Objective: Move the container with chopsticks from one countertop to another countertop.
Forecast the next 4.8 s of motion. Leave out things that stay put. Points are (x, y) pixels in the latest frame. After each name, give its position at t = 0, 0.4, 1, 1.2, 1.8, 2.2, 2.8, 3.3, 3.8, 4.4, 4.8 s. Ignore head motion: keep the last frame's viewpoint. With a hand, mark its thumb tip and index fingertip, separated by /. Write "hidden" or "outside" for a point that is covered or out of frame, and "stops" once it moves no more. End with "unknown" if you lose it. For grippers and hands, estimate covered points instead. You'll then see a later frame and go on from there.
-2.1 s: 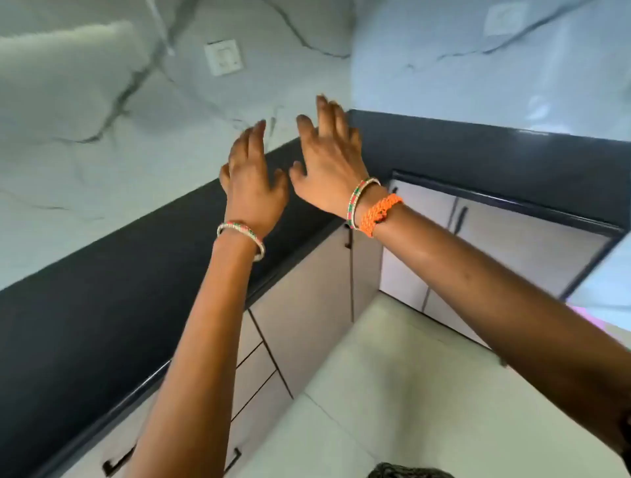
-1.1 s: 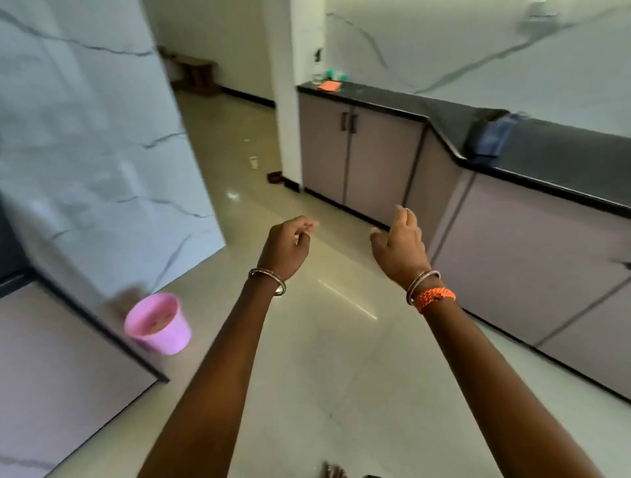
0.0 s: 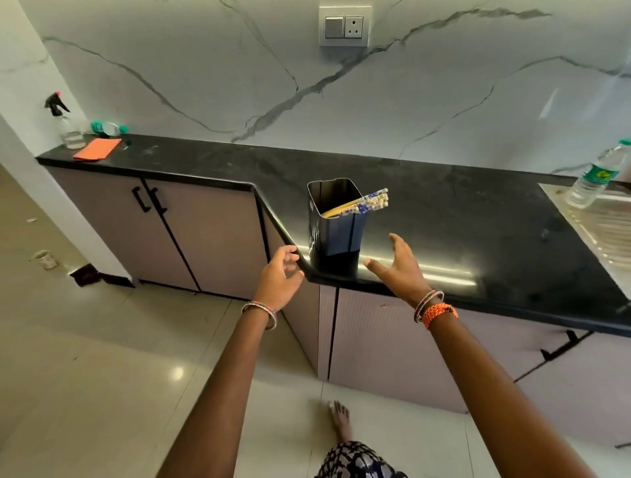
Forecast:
black plastic container: (336, 219) (331, 200) (330, 204) (330, 205) (275, 201) (144, 391) hidden hidden hidden hidden hidden
left hand: (301, 271)/(299, 249) (301, 189)/(304, 191) (291, 191)/(301, 191) (294, 187)/(301, 189) (249, 193)/(256, 183) (94, 419)/(73, 414) unknown
right hand: (364, 260)/(389, 234) (327, 220)/(348, 217) (373, 196)/(361, 197) (365, 187)/(354, 188) (296, 172)/(279, 179) (158, 343)/(138, 360) unknown

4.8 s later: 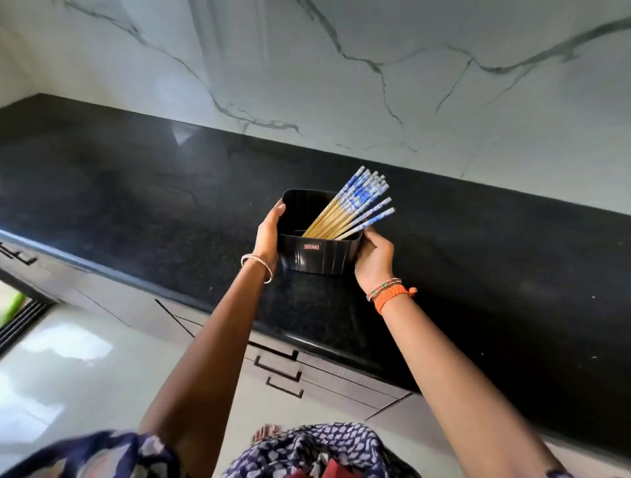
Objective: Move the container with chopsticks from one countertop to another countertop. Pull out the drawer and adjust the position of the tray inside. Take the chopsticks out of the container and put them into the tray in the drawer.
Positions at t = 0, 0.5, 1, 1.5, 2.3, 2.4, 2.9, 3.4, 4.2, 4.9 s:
kitchen drawer with black handle: (276, 345) (276, 345) (275, 342) (277, 346) (259, 389) (258, 395) (244, 441) (273, 409) stops
white slotted plastic tray: hidden hidden hidden hidden (219, 418) (219, 418) (219, 418) outside outside outside
left hand: (286, 205)/(294, 202) (226, 244)/(233, 249) (251, 358)/(265, 339) (242, 377)/(250, 361) outside/(193, 456) outside outside outside/(172, 456) (185, 395)/(191, 375) (284, 239)/(304, 236)
right hand: (361, 227)/(355, 215) (350, 267)/(342, 263) (277, 360)/(276, 339) (269, 368)/(270, 365) outside outside outside outside (266, 445)/(273, 420) (354, 205)/(361, 224)

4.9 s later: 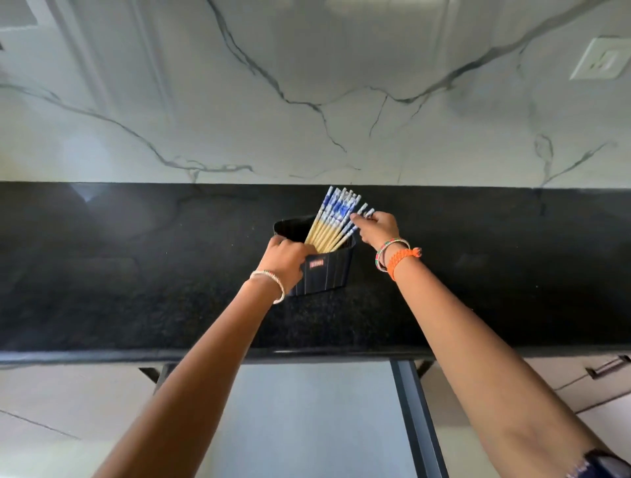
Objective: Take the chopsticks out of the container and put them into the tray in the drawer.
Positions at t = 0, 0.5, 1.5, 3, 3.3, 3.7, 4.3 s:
black plastic container: (317, 259) (314, 278) (318, 276) (314, 272) stops
bunch of blue-tipped wooden chopsticks: (344, 235) (337, 240) (381, 192) outside outside outside outside
left hand: (298, 259)/(314, 253) (303, 240)/(310, 222) (342, 232)/(335, 198) outside outside outside (243, 374)/(245, 348)
right hand: (350, 216)/(364, 228) (342, 214)/(348, 227) (422, 146)/(419, 165) outside outside outside (310, 347)/(301, 341)

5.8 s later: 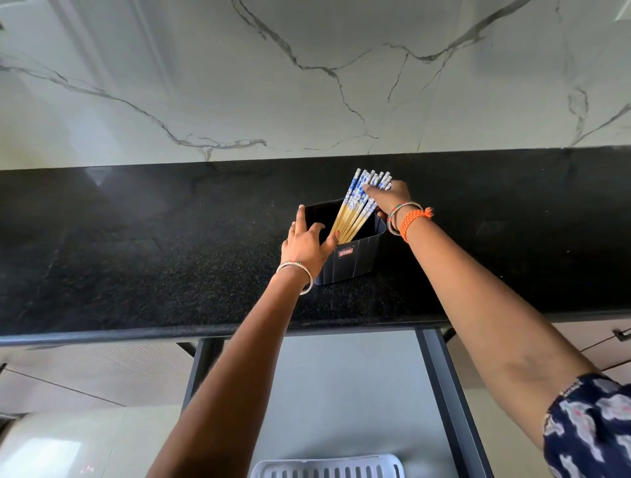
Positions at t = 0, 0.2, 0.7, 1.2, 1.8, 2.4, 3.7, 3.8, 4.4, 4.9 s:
white slotted plastic tray: (328, 470) (328, 470) (328, 470) (328, 470) (328, 470) (328, 470) outside outside outside outside
bunch of blue-tipped wooden chopsticks: (363, 210) (363, 210) (369, 197) (357, 275) (363, 370) (335, 426) outside outside outside outside
left hand: (335, 234)/(322, 228) (335, 234)/(322, 229) (335, 234)/(320, 231) (267, 261)/(304, 275) (285, 338)/(297, 369) (267, 379)/(267, 395) outside/(249, 475) outside/(248, 477) outside/(248, 477) outside/(310, 466)
right hand: (364, 184)/(370, 191) (367, 181)/(371, 191) (393, 148)/(394, 162) (420, 193)/(417, 211) (380, 283)/(385, 304) (373, 346)/(398, 384) outside outside outside outside/(307, 477)

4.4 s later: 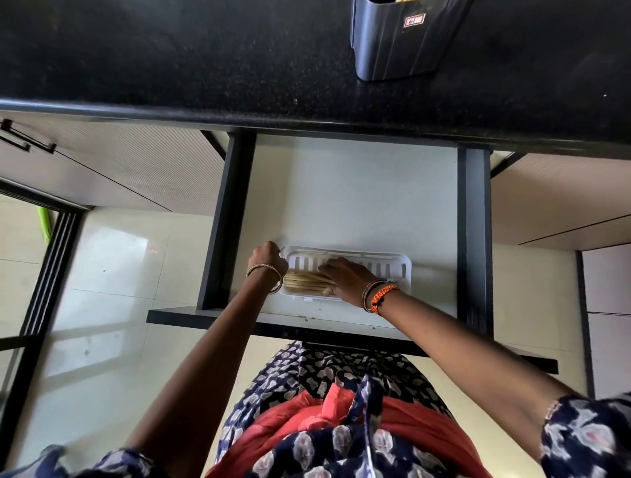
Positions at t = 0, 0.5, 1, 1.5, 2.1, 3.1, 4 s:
bunch of blue-tipped wooden chopsticks: (317, 282) (333, 282) (336, 274) (345, 286) hidden hidden hidden
bunch of blue-tipped wooden chopsticks: hidden hidden hidden outside outside outside (338, 262)
left hand: (277, 260)/(277, 255) (317, 274)/(329, 254) (329, 281)/(320, 259) (350, 65)/(364, 56) outside outside (299, 224)/(295, 208)
right hand: (328, 288)/(322, 270) (338, 275)/(326, 261) (338, 283)/(344, 260) (469, 20)/(447, 21) outside outside (383, 262)/(366, 252)

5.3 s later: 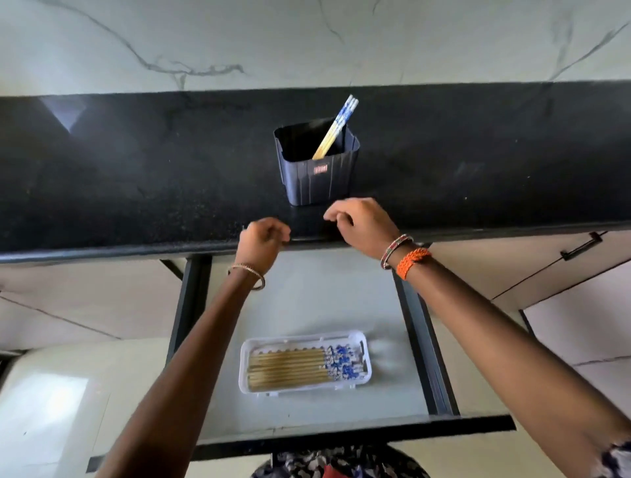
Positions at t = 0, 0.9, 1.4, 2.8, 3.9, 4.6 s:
white slotted plastic tray: (306, 363) (306, 363) (306, 363) (306, 363) (297, 361) (304, 384)
bunch of blue-tipped wooden chopsticks: (335, 128) (327, 133) (320, 86) (295, 358) (294, 355) hidden
left hand: (272, 234)/(288, 236) (301, 145)/(287, 126) (325, 142)/(284, 85) (246, 344)/(252, 337) (246, 364)/(239, 346) (237, 381)/(240, 369)
right hand: (345, 216)/(327, 217) (337, 83)/(349, 98) (390, 5)/(388, 50) (341, 354)/(319, 344) (338, 379)/(328, 329) (379, 363)/(369, 358)

